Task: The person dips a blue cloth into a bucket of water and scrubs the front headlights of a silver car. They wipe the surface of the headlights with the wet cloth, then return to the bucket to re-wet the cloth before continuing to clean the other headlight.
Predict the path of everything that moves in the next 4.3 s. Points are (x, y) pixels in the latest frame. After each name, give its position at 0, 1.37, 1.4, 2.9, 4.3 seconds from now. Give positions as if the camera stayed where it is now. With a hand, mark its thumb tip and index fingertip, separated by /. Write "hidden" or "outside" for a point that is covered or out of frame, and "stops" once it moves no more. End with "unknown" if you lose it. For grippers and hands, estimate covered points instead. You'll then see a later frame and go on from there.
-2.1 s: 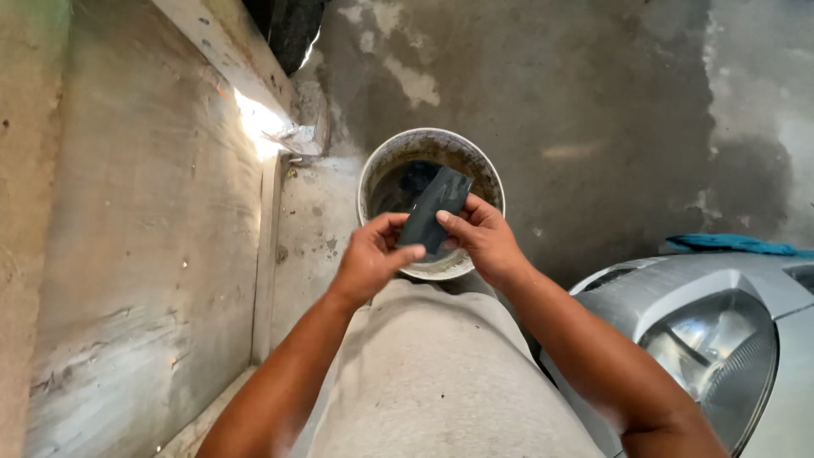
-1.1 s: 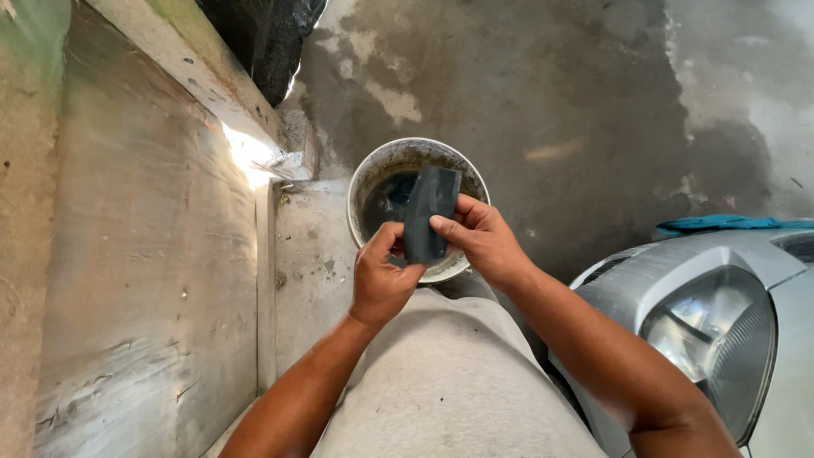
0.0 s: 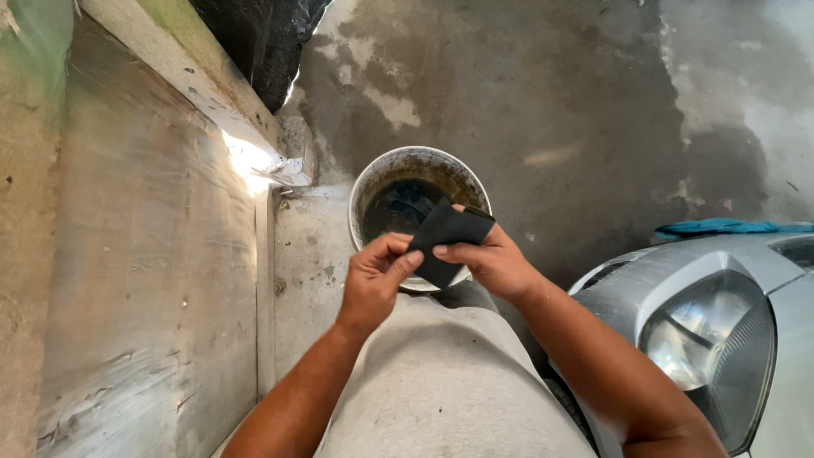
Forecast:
dark gray folded sandpaper: (448, 238) (435, 234) (434, 235) (420, 193) (402, 217)
wet dark blue cloth: (408, 201) (408, 201) (408, 201) (427, 212) (422, 186)
left hand: (417, 256)/(419, 257) (427, 254)/(426, 237) (428, 254)/(426, 237) (410, 228)/(411, 207) (405, 228)/(399, 218)
right hand: (443, 254)/(438, 239) (433, 240)/(434, 227) (431, 240)/(433, 230) (453, 196)/(451, 194) (404, 178)/(407, 190)

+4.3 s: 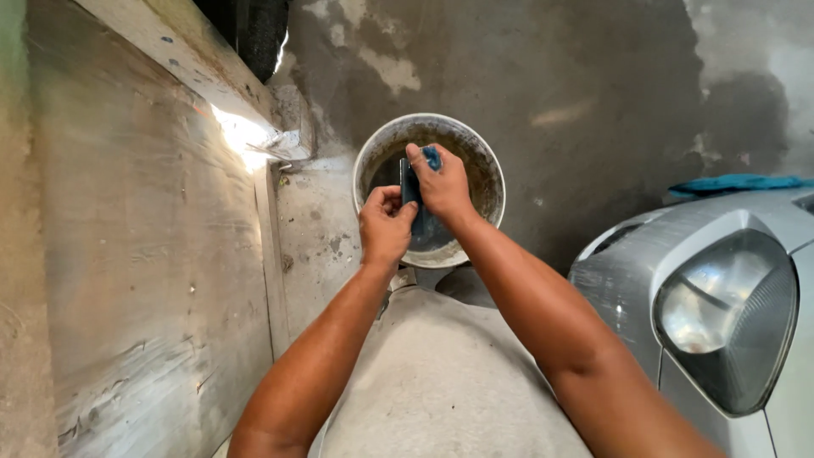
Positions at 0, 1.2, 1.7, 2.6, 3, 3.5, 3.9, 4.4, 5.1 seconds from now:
dark gray folded sandpaper: (410, 191) (663, 291) (674, 302) (762, 304) (772, 327) (761, 275) (771, 307) (750, 273) (704, 276)
wet dark blue cloth: (431, 158) (713, 348) (735, 312) (790, 391) (783, 387) (797, 366) (802, 354) (802, 356) (771, 321)
left hand: (414, 203)/(406, 193) (660, 299)/(659, 287) (673, 307)/(677, 293) (746, 326)/(758, 307) (741, 341)/(769, 325) (743, 298)/(761, 277) (749, 329)/(771, 308) (735, 296)/(748, 274) (703, 287)/(712, 272)
right hand: (411, 150)/(414, 163) (696, 390)/(687, 358) (726, 341)/(726, 316) (772, 415)/(778, 390) (761, 412)/(772, 387) (771, 385)/(784, 365) (776, 368)/(787, 353) (774, 368)/(791, 353) (748, 326)/(763, 315)

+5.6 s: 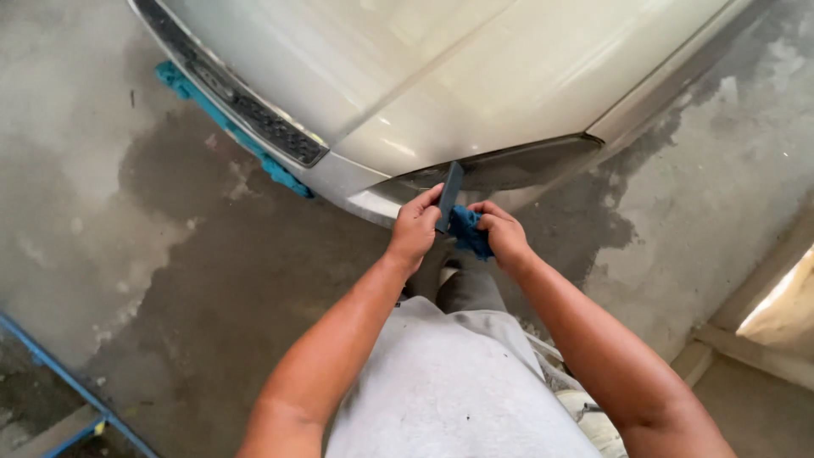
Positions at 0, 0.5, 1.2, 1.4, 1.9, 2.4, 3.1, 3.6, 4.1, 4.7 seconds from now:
dark gray folded sandpaper: (449, 196) (465, 224) (441, 204) (420, 227) (408, 240) (388, 245) (365, 225) (156, 152) outside outside
wet dark blue cloth: (469, 232) (472, 266) (370, 233) (352, 222) (354, 221) (354, 237) (322, 217) (142, 121) (13, 14) outside
left hand: (438, 208)/(447, 185) (463, 253)/(449, 217) (379, 235)/(367, 226) (359, 220)/(347, 215) (365, 216)/(353, 210) (366, 233)/(373, 230) (318, 208)/(322, 214) (135, 129)/(156, 145) outside outside
right hand: (480, 223)/(468, 212) (476, 229)/(468, 226) (448, 209)/(446, 208) (425, 226)/(418, 223) (413, 239)/(407, 242) (394, 248)/(391, 246) (369, 225)/(366, 229) (158, 152)/(158, 152) (15, 39)/(27, 44) outside

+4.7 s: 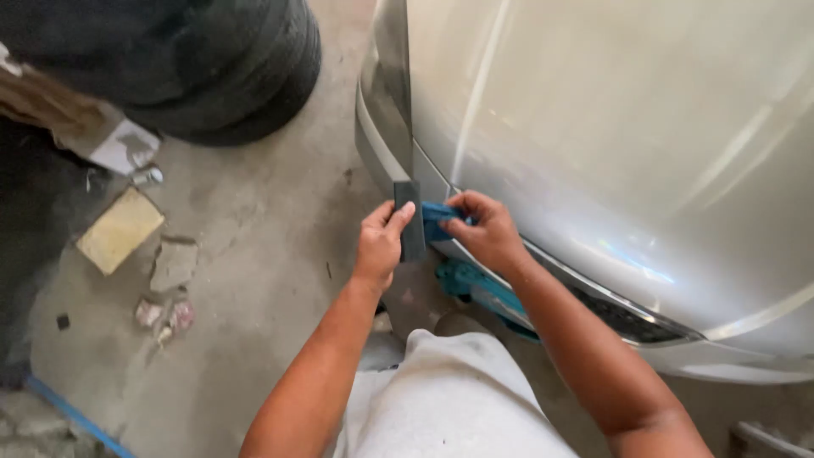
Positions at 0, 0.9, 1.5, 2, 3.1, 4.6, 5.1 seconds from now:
dark gray folded sandpaper: (408, 220) (338, 66) (331, 31) (336, 37) (330, 33) (364, 47) (368, 56)
wet dark blue cloth: (440, 220) (374, 73) (401, 62) (391, 48) (393, 60) (393, 81) (395, 76)
left hand: (410, 206)/(416, 213) (342, 54)/(348, 61) (335, 22)/(340, 32) (339, 31)/(343, 39) (330, 26)/(336, 32) (365, 38)/(369, 36) (369, 47)/(373, 44)
right hand: (445, 223)/(445, 212) (391, 49)/(385, 60) (374, 96)/(390, 69) (383, 75)/(383, 49) (393, 85)/(390, 56) (405, 93)/(398, 72) (406, 94)/(398, 73)

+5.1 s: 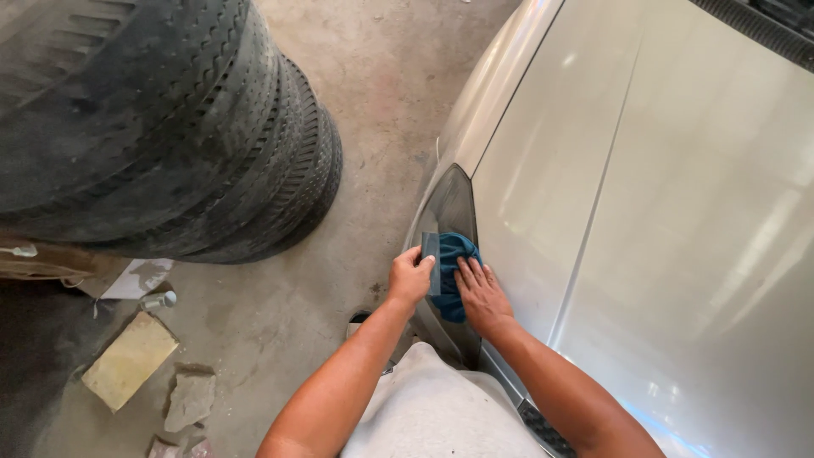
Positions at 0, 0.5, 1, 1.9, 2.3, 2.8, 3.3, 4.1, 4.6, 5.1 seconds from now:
dark gray folded sandpaper: (430, 263) (429, 262) (430, 261) (413, 268) (413, 250) hidden hidden hidden hidden hidden
wet dark blue cloth: (455, 272) (455, 270) (454, 272) (453, 247) (450, 259) (507, 209) stops
left hand: (432, 257)/(434, 248) (428, 256)/(429, 248) (431, 254)/(432, 246) (414, 266)/(406, 257) (412, 252)/(407, 241) (465, 256)/(456, 228) (469, 245)/(456, 216) (473, 222)/(456, 196) (474, 225)/(459, 202) (473, 234)/(456, 209)
right hand: (470, 295)/(458, 268) (470, 291)/(457, 265) (467, 291)/(457, 274) (465, 247)/(456, 227) (468, 273)/(455, 255) (493, 220)/(508, 199) stops

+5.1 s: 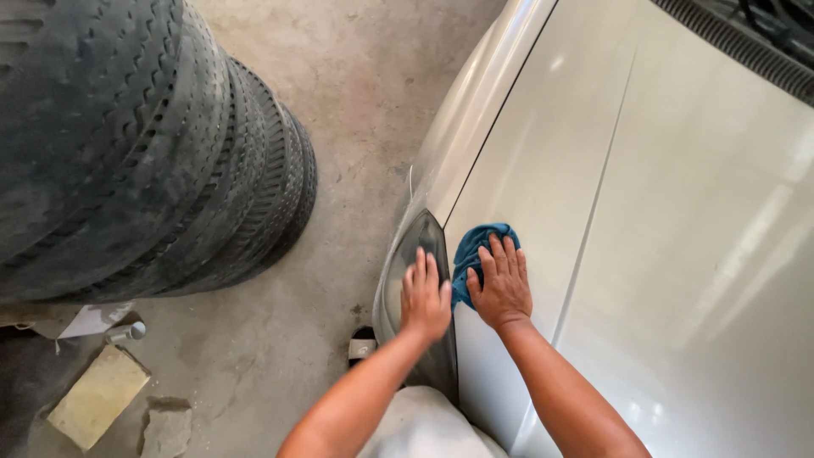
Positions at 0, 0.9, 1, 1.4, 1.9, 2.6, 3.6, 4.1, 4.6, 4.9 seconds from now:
dark gray folded sandpaper: hidden hidden hidden hidden hidden (419, 287) (393, 293) (377, 302) (379, 305) (383, 308)
wet dark blue cloth: (482, 257) (482, 259) (482, 256) (482, 257) (479, 259) (446, 317) (446, 310) (442, 332) (430, 294) (422, 278)
left hand: (448, 285)/(429, 255) (454, 312)/(438, 281) (454, 301)/(437, 270) (457, 317)/(437, 285) (440, 311)/(432, 278) (429, 323)/(420, 291) (400, 314)/(392, 286) (379, 322)/(377, 291) (382, 325)/(377, 294) (391, 328)/(381, 300)
right hand: (470, 270)/(483, 245) (471, 270)/(483, 245) (471, 271)/(483, 246) (470, 271)/(483, 245) (472, 270)/(480, 249) (448, 338)/(440, 321) (442, 336)/(431, 312) (440, 356)/(434, 321) (431, 314)/(421, 284) (423, 298)/(413, 278)

